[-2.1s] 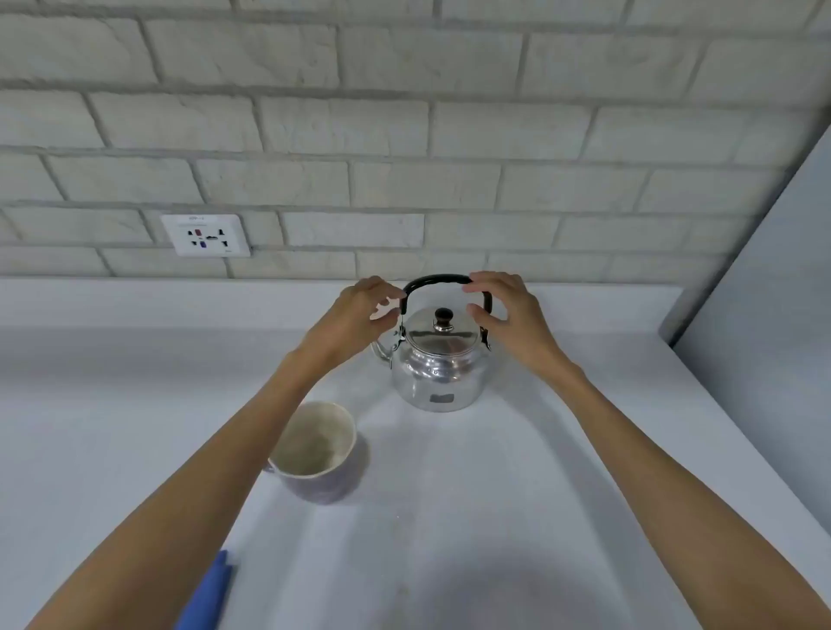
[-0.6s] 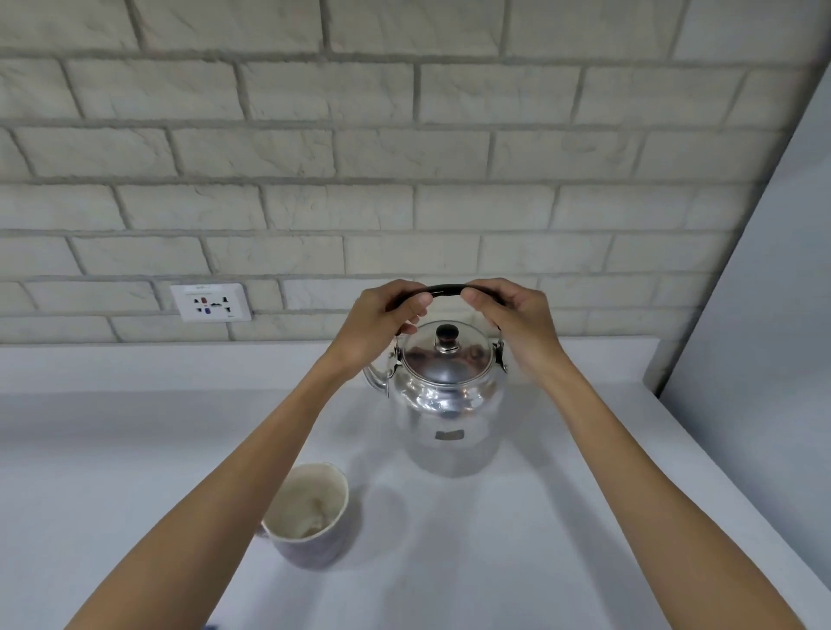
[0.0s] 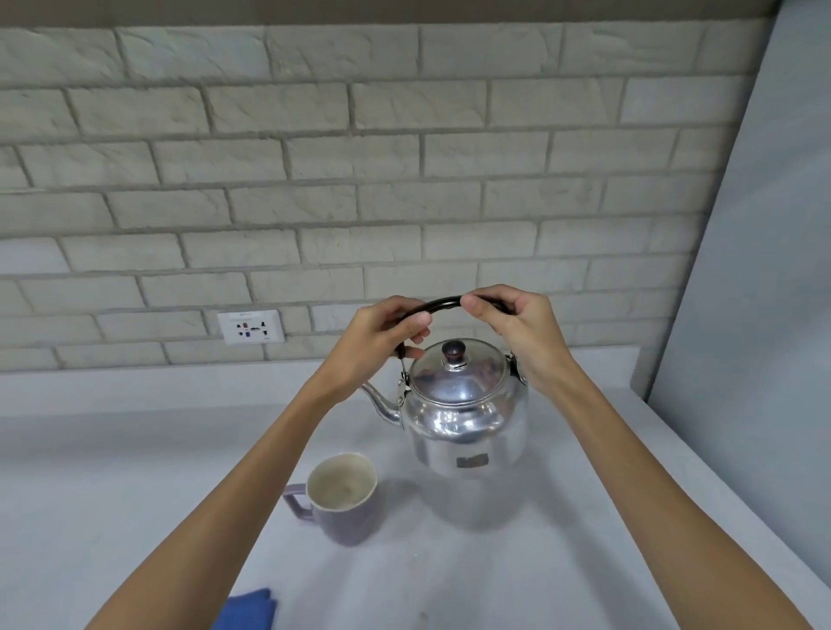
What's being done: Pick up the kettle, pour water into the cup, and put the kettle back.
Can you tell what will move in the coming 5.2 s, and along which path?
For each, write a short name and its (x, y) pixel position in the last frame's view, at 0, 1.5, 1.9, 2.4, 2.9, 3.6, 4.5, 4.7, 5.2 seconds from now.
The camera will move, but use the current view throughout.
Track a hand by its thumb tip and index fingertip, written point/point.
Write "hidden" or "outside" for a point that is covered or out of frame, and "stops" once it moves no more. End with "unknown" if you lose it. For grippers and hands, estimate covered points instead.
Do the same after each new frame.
silver kettle with black handle: (462, 413) (466, 448) (469, 445) (469, 435) (474, 429) (482, 424) (471, 438) (458, 470) (461, 431)
left hand: (426, 316)/(432, 314) (355, 526)/(339, 449) (355, 525)/(341, 449) (355, 525)/(340, 449) (354, 524)/(339, 449) (356, 524)/(340, 449) (357, 527)/(335, 442) (350, 496)/(320, 412) (420, 357)/(420, 330)
right hand: (462, 300)/(464, 296) (415, 372)/(418, 370) (415, 371)/(417, 366) (409, 363)/(412, 359) (411, 357)/(414, 352) (413, 354)/(417, 348) (417, 365)/(419, 361) (442, 371)/(442, 370) (474, 335)/(469, 337)

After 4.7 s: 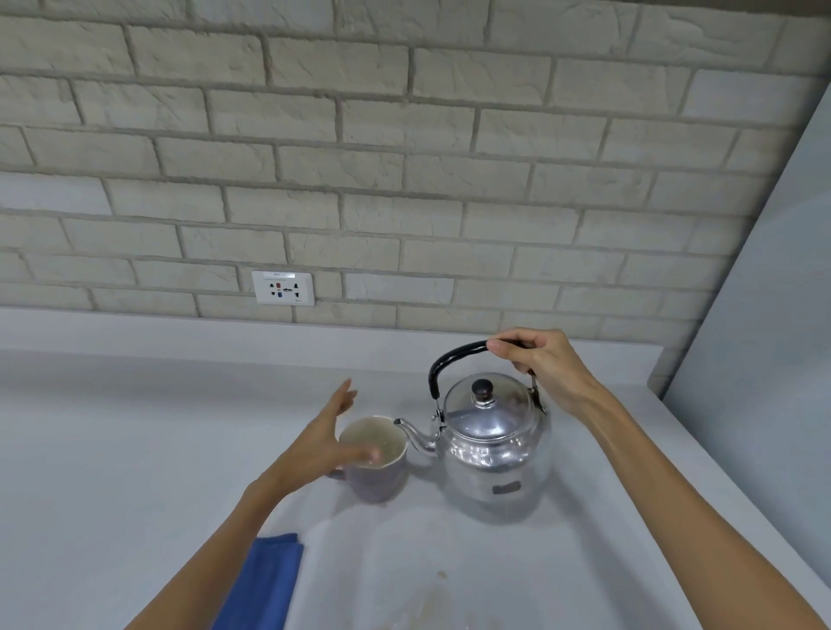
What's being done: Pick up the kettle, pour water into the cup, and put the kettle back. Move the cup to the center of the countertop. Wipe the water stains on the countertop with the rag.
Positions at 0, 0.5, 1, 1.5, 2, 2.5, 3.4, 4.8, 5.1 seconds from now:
silver kettle with black handle: (492, 442) (497, 405) (474, 406) (461, 395) stops
blue folded rag: (265, 587) (265, 587) (265, 587) (265, 587) (265, 587) (265, 587) (265, 587) (361, 603) (361, 604)
left hand: (385, 456)/(355, 376) (466, 330)/(465, 305) (449, 343)/(457, 334) (438, 341)/(444, 342) (442, 338)/(443, 320) (456, 338)/(458, 312) (332, 511)/(340, 504) outside (264, 592)/(245, 591)
right hand: (486, 346)/(484, 345) (520, 314)/(512, 316) (497, 333)/(494, 330) (481, 332)/(478, 331) (479, 329)/(475, 321) (501, 306)/(502, 289) (364, 487)/(365, 519) (346, 552)/(346, 546) (326, 562)/(343, 513)

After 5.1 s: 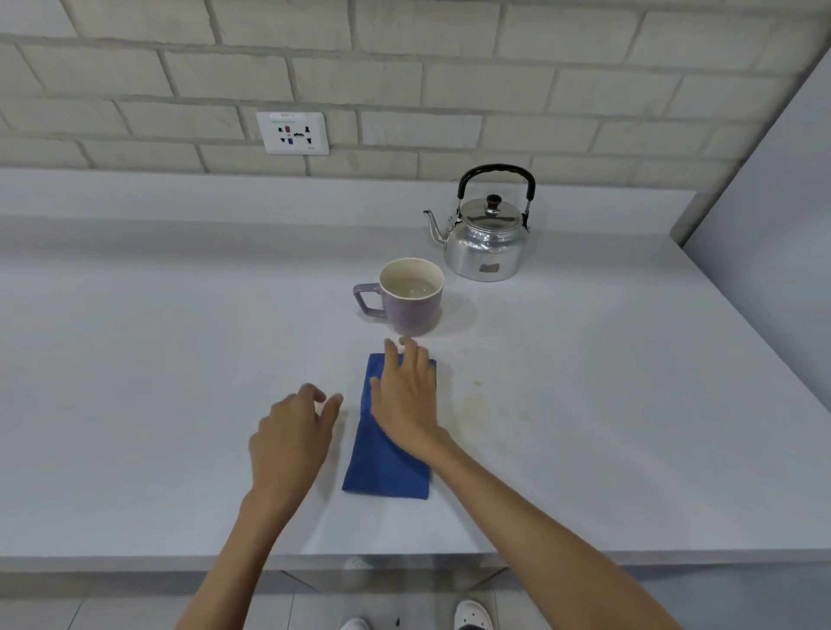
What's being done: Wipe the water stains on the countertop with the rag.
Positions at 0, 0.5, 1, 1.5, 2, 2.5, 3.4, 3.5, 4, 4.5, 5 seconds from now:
blue folded rag: (392, 429) (423, 484) (445, 425) (500, 467) (468, 412) (547, 423) (522, 485) (524, 456) (431, 407) (442, 491) (360, 401)
left hand: (335, 391)/(316, 395) (361, 390)/(350, 364) (373, 397)/(349, 364) (372, 401)/(349, 364) (373, 398)/(349, 365) (370, 401)/(349, 365) (369, 401)/(349, 366) (369, 402)/(349, 367) (357, 398)/(345, 370) (329, 386)/(327, 369) (309, 455)/(305, 423)
right hand: (379, 377)/(388, 340) (387, 442)/(380, 399) (409, 388)/(407, 351) (472, 417)/(468, 379) (441, 377)/(434, 344) (523, 386)/(517, 353) (497, 442)/(485, 403) (500, 415)/(492, 378) (396, 377)/(399, 346) (401, 461)/(388, 417) (321, 373)/(332, 340)

